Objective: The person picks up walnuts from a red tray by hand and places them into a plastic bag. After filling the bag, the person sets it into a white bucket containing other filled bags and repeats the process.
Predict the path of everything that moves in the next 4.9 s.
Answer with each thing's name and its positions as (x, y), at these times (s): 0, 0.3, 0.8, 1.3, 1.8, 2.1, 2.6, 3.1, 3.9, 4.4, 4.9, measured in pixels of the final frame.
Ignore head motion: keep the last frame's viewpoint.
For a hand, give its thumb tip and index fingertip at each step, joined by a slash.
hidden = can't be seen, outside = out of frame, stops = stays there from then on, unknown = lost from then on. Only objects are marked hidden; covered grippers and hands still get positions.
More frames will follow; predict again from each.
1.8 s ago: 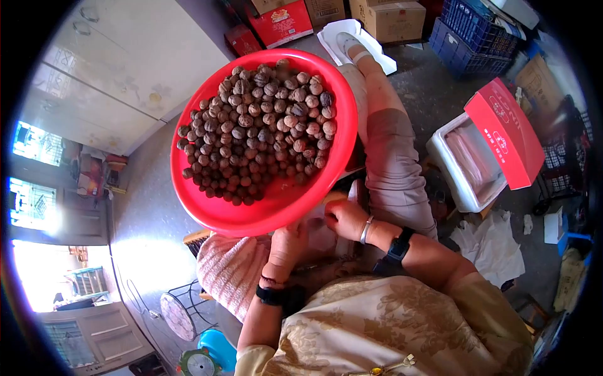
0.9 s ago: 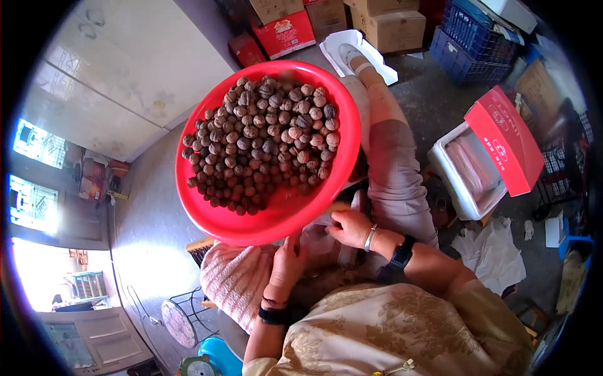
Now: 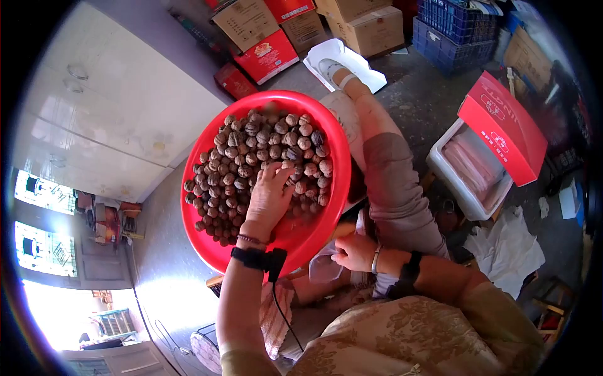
brown walnut: hidden hidden (267, 172) (272, 251) (302, 284) (302, 282) hidden hidden hidden hidden hidden
left hand: (291, 185)/(291, 169) (295, 175)/(298, 161) (267, 176)/(269, 171) (263, 252)/(270, 248) (315, 278)/(310, 270) (315, 278)/(309, 270) (309, 276)/(304, 266) (312, 275)/(301, 264) (286, 247)/(283, 234) (304, 217)/(303, 205) (302, 191)/(304, 173)

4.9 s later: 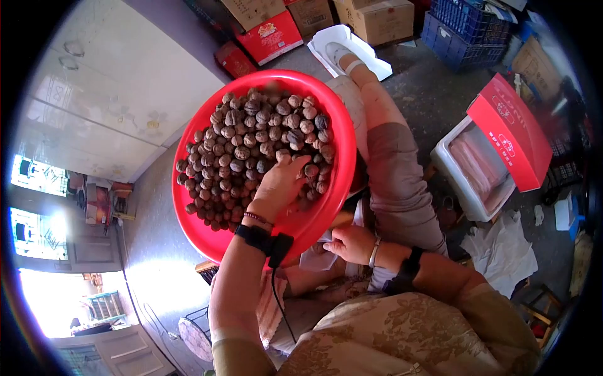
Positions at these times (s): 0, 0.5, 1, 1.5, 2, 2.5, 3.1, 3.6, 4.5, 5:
brown walnut: hidden hidden hidden (291, 176) (297, 251) (296, 274) hidden hidden hidden hidden
left hand: (302, 177)/(305, 158) (301, 164)/(297, 159) (306, 174)/(293, 179) (295, 178)/(290, 186) (294, 254)/(296, 246) (310, 272)/(305, 261) (304, 271)/(299, 259) (310, 270)/(304, 254) (288, 222)/(291, 207) (315, 208)/(319, 188)

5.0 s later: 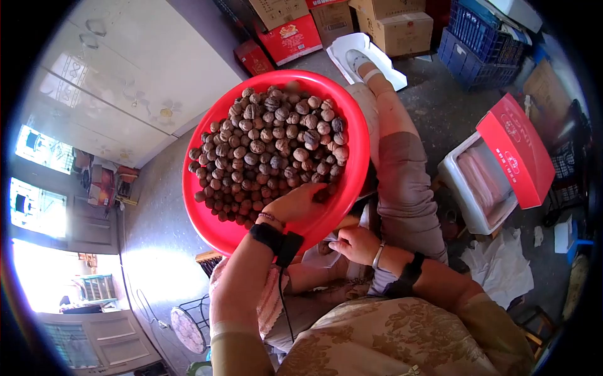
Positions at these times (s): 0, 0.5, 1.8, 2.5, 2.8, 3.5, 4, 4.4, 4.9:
left hand: (325, 207)/(330, 188) (319, 206)/(319, 197) (305, 201)/(303, 192) (327, 213)/(327, 200) (308, 191)/(306, 192) (315, 270)/(315, 260) (308, 263)/(311, 258) (318, 271)/(316, 251) (296, 260)/(299, 252)

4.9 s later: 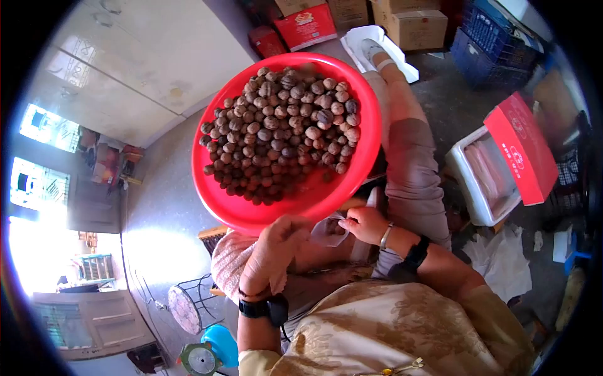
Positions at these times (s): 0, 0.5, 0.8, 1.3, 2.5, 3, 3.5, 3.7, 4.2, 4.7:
dark brown walnut: hidden hidden hidden hidden (274, 154) (312, 238) (322, 245) (322, 241) hidden hidden
left hand: (305, 230)/(309, 223) (298, 191)/(298, 179) (300, 199)/(309, 185) (301, 184)/(299, 177) (269, 157)/(275, 157) (304, 242)/(308, 229) (318, 249)/(317, 237) (318, 247)/(316, 236) (315, 242)/(318, 243) (320, 245)/(321, 237)

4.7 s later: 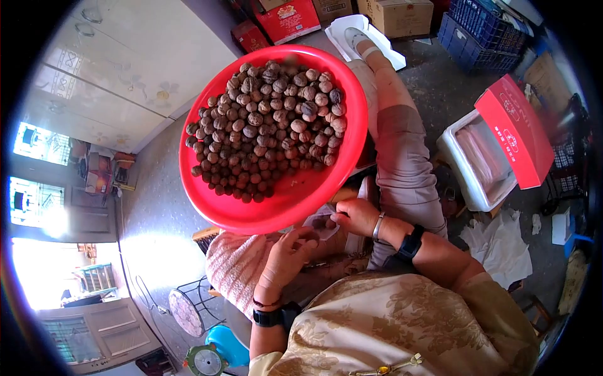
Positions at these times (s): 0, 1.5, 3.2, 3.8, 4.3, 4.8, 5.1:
left hand: (311, 240)/(311, 232) (304, 173)/(307, 154) (314, 178)/(318, 160) (315, 179)/(314, 162) (318, 178)/(319, 161) (314, 178)/(314, 162) (312, 181)/(316, 170)

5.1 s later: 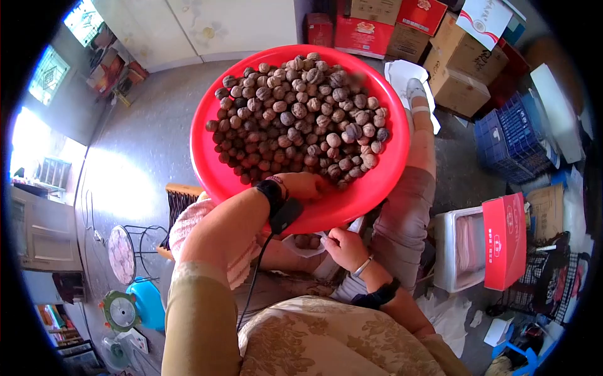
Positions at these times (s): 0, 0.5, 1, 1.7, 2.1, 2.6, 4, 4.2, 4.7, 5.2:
brown walnut: hidden (319, 162) (290, 258) hidden hidden hidden hidden hidden hidden hidden
brown walnut: hidden hidden hidden hidden hidden hidden hidden (279, 110) (293, 220) (307, 248)
left hand: (321, 198)/(327, 188) (318, 166)/(319, 164) (299, 266)/(302, 258) (291, 240)/(299, 239) (302, 247)/(305, 236) (298, 231)/(302, 225) (280, 105)/(282, 96) (283, 109)/(277, 108) (297, 219)/(296, 205) (309, 258)/(310, 242)

